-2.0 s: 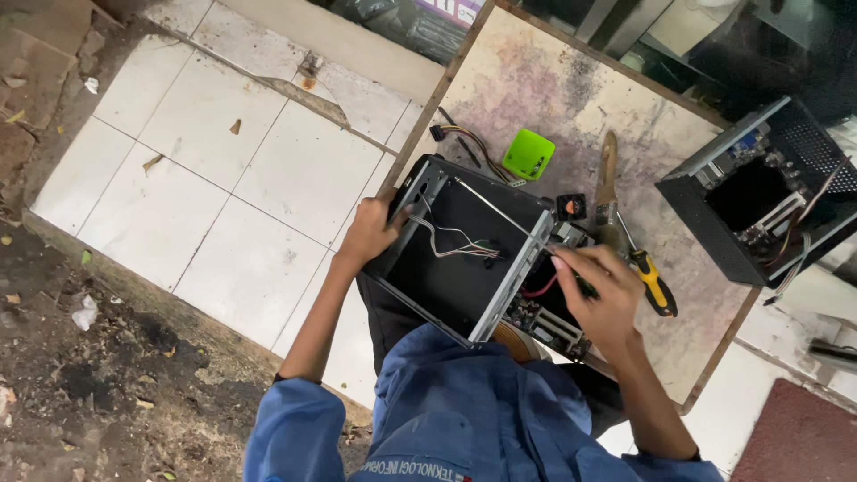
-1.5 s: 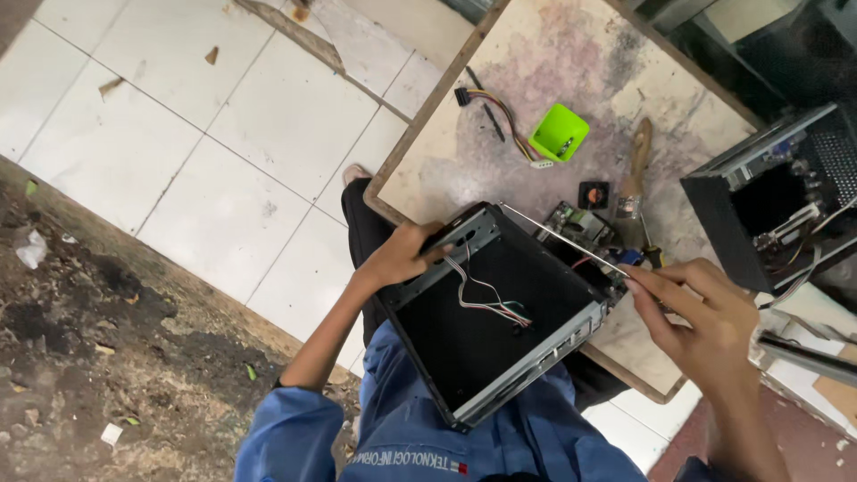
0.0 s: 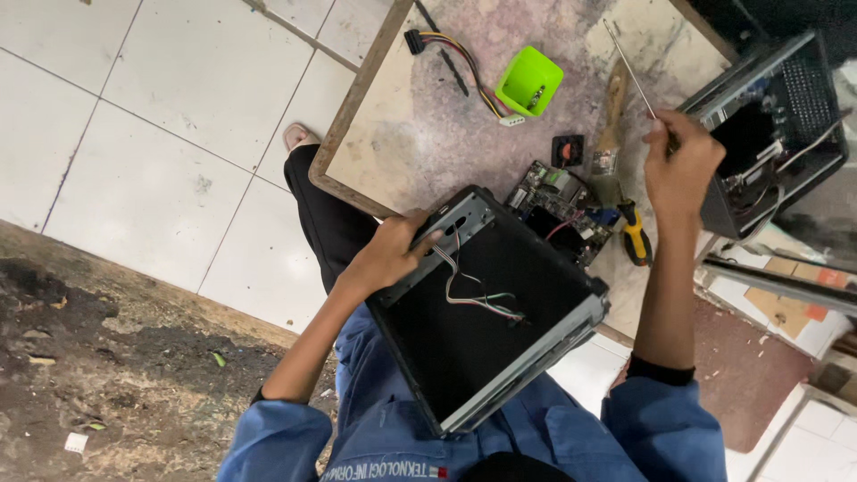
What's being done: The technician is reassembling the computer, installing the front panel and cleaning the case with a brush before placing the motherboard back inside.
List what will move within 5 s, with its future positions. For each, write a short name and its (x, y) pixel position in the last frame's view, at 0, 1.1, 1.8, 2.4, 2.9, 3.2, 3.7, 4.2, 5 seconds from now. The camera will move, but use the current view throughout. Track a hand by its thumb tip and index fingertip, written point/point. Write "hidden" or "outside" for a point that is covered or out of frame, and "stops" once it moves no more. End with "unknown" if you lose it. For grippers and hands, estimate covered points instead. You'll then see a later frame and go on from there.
open black computer case with loose white wires: (485, 311) (533, 312) (537, 326) (541, 326) (542, 313) (544, 308) (534, 288) (533, 287) (544, 297)
screwdriver with yellow and black handle: (628, 217) (727, 265) (554, 269) (539, 263) (547, 268) (581, 281) (624, 300) (631, 316) (612, 317)
left hand: (441, 240)/(432, 238) (461, 267)/(448, 267) (472, 284)/(465, 280) (478, 284)/(471, 269) (486, 288)/(471, 278) (482, 289)/(464, 280) (470, 268)/(451, 256) (478, 267)/(444, 244) (436, 279)/(446, 265)
right hand: (662, 132)/(650, 125) (719, 281)/(736, 249) (601, 286)/(584, 299) (572, 283)/(558, 278) (562, 292)/(574, 278) (606, 316)/(598, 280) (646, 332)/(646, 300) (637, 345)/(641, 320) (624, 345)/(625, 322)

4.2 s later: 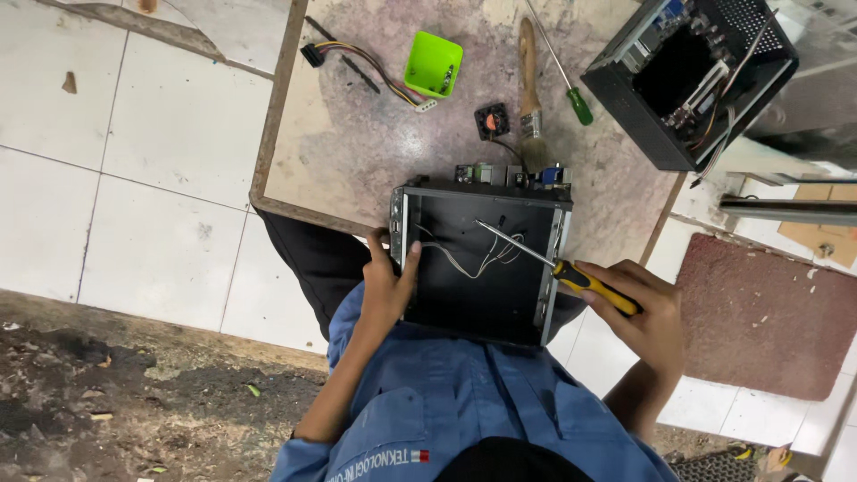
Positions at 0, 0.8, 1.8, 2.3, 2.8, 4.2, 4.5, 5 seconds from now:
screwdriver with yellow and black handle: (562, 270) (543, 275) (518, 290) (520, 296) (510, 292) (481, 251) (477, 245) (475, 245)
left hand: (421, 253)/(390, 238) (363, 271)/(372, 255) (425, 265)/(439, 256) (426, 269)/(438, 262) (417, 255)/(433, 252) (400, 260)/(368, 229) stops
right hand: (577, 298)/(574, 273) (563, 301)/(558, 277) (541, 317)/(533, 289) (545, 321)/(540, 295) (533, 316)/(530, 300) (505, 271)/(499, 263) (502, 267)/(494, 253) (502, 267)/(494, 254)

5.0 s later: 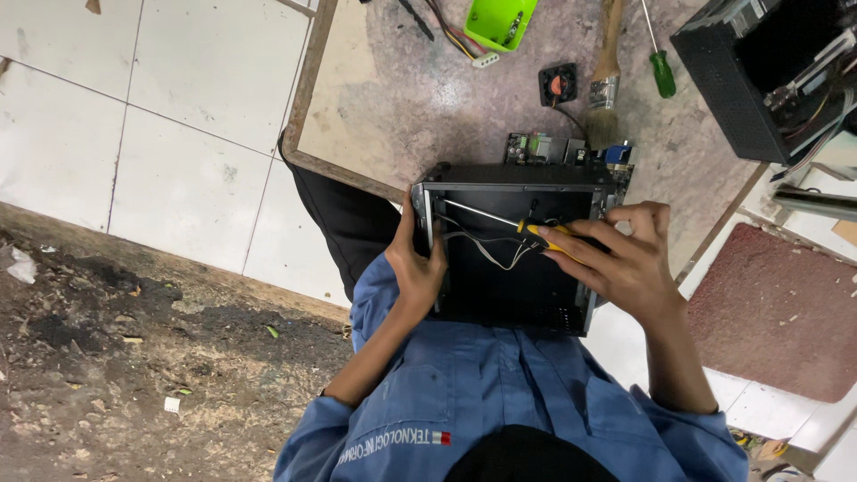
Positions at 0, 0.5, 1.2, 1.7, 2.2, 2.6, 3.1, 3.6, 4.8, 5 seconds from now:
screwdriver with yellow and black handle: (526, 228) (524, 226) (522, 225) (523, 223) (525, 217) (521, 218) (524, 212) (525, 208) (518, 224) (514, 226)
right hand: (554, 255)/(547, 240) (552, 252)/(543, 238) (549, 250)/(542, 237) (546, 247)/(548, 228) (553, 238)/(559, 216) (551, 261)/(567, 221) (555, 225)/(557, 213) (562, 215)/(561, 214) (549, 230)/(550, 237) (535, 283)/(548, 239)

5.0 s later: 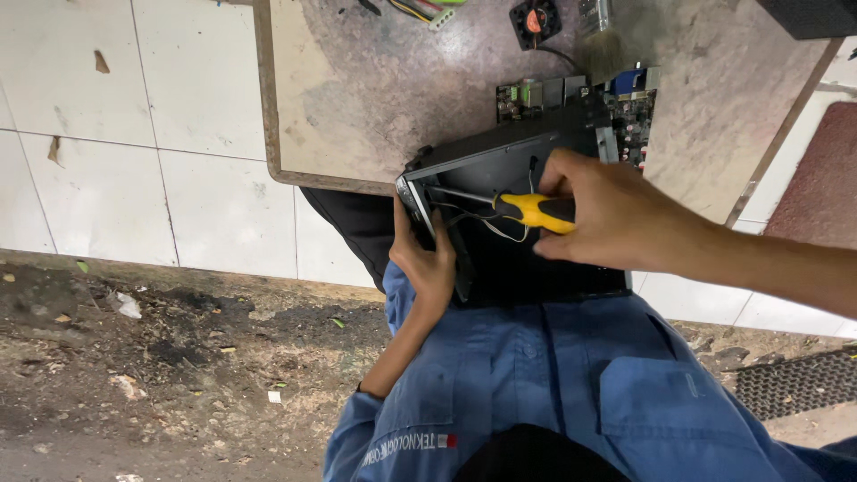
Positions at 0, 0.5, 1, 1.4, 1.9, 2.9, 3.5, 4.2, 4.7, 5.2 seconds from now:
open black computer case with loose white wires: (517, 217) (515, 214) (514, 215) (516, 215) (513, 215) (514, 219) (515, 218) (503, 232) (488, 229) (478, 231)
screwdriver with yellow and black handle: (505, 204) (510, 179) (511, 177) (511, 184) (509, 187) (506, 176) (510, 188) (528, 197) (528, 191) (561, 185)
left hand: (436, 221)/(395, 195) (436, 220)/(395, 197) (436, 221)/(397, 198) (417, 228)/(416, 214) (425, 227)/(419, 217) (430, 229)/(420, 214) (430, 230)/(422, 218) (428, 233)/(417, 213) (426, 233)/(412, 207) (420, 235)/(413, 199)
right hand: (540, 262)/(547, 209) (541, 184)/(549, 165) (540, 189)/(560, 168) (537, 214)/(555, 179) (556, 182)/(547, 176) (540, 194)/(548, 159) (559, 189)/(563, 195) (568, 243)/(576, 203) (561, 214)/(561, 181) (596, 237)/(614, 178)

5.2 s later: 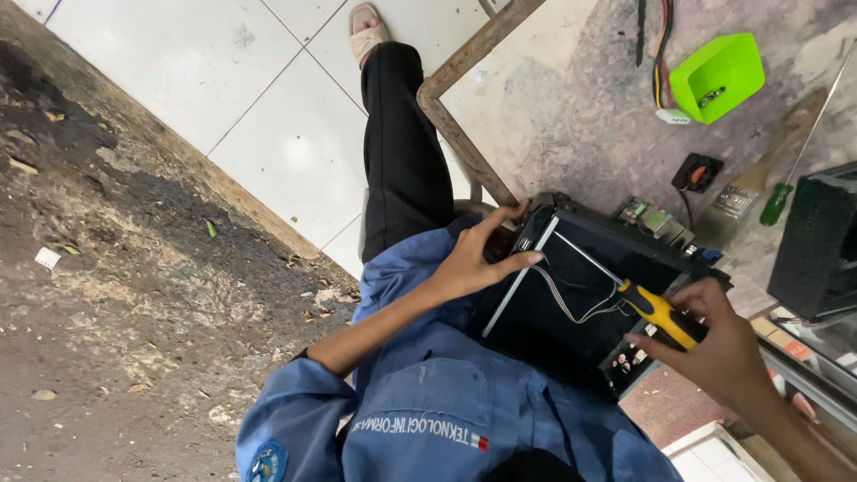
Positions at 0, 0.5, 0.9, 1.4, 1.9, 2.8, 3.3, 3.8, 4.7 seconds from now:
open black computer case with loose white wires: (595, 297) (588, 296) (590, 300) (594, 296) (595, 303) (589, 307) (587, 304) (579, 305) (577, 304)
long thin screwdriver with green handle: (811, 131) (811, 131) (811, 131) (811, 131) (811, 131) (811, 131) (811, 131) (811, 131) (692, 334)
screwdriver with yellow and black handle: (631, 292) (622, 278) (630, 290) (610, 298) (645, 292) (724, 297) (721, 305) outside outside
left hand: (539, 264)/(533, 221) (536, 265)/(532, 224) (538, 270)/(528, 231) (531, 277)/(518, 235) (526, 272)/(516, 248) (516, 270)/(504, 250) (515, 271)/(506, 249) (513, 271)/(505, 218) (517, 265)/(510, 221)
right hand: (635, 349)/(676, 317) (651, 315)/(664, 304) (680, 306)/(663, 321) (634, 335)/(663, 321) (659, 311)/(647, 310) (650, 329)/(678, 310) (672, 305)/(640, 338) (772, 219)/(795, 216) (694, 371)/(717, 363)

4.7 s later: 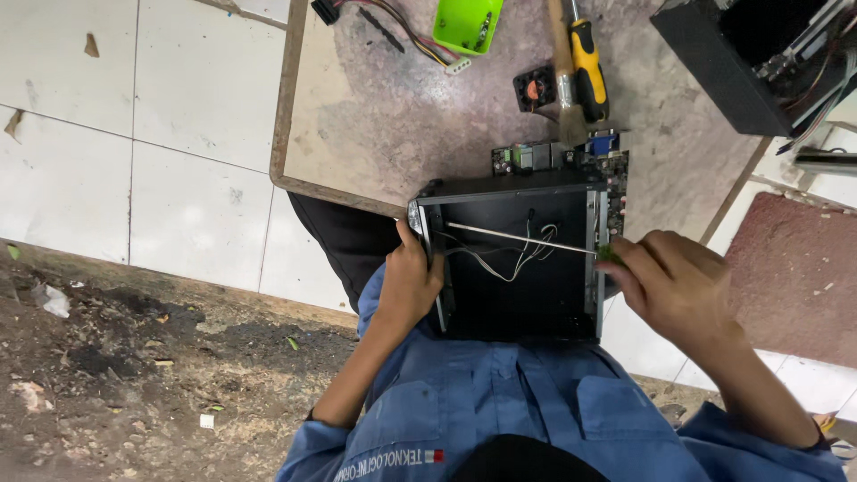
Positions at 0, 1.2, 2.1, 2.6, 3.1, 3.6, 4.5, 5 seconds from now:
long thin screwdriver with green handle: (549, 244) (523, 234) (522, 236) (524, 215) (525, 231) (525, 231) (621, 137) (620, 47)
left hand: (436, 259)/(409, 228) (435, 261)/(410, 229) (437, 260)/(414, 228) (441, 270)/(413, 226) (440, 266)/(409, 230) (440, 269)/(414, 233) (439, 265)/(412, 231) (446, 281)/(413, 220)
right hand: (596, 273)/(617, 254) (565, 255)/(575, 245) (565, 261)/(577, 247) (553, 224)/(584, 218) (571, 269)/(580, 249) (562, 263)/(573, 248) (680, 146)/(670, 182) (574, 98)/(610, 86)

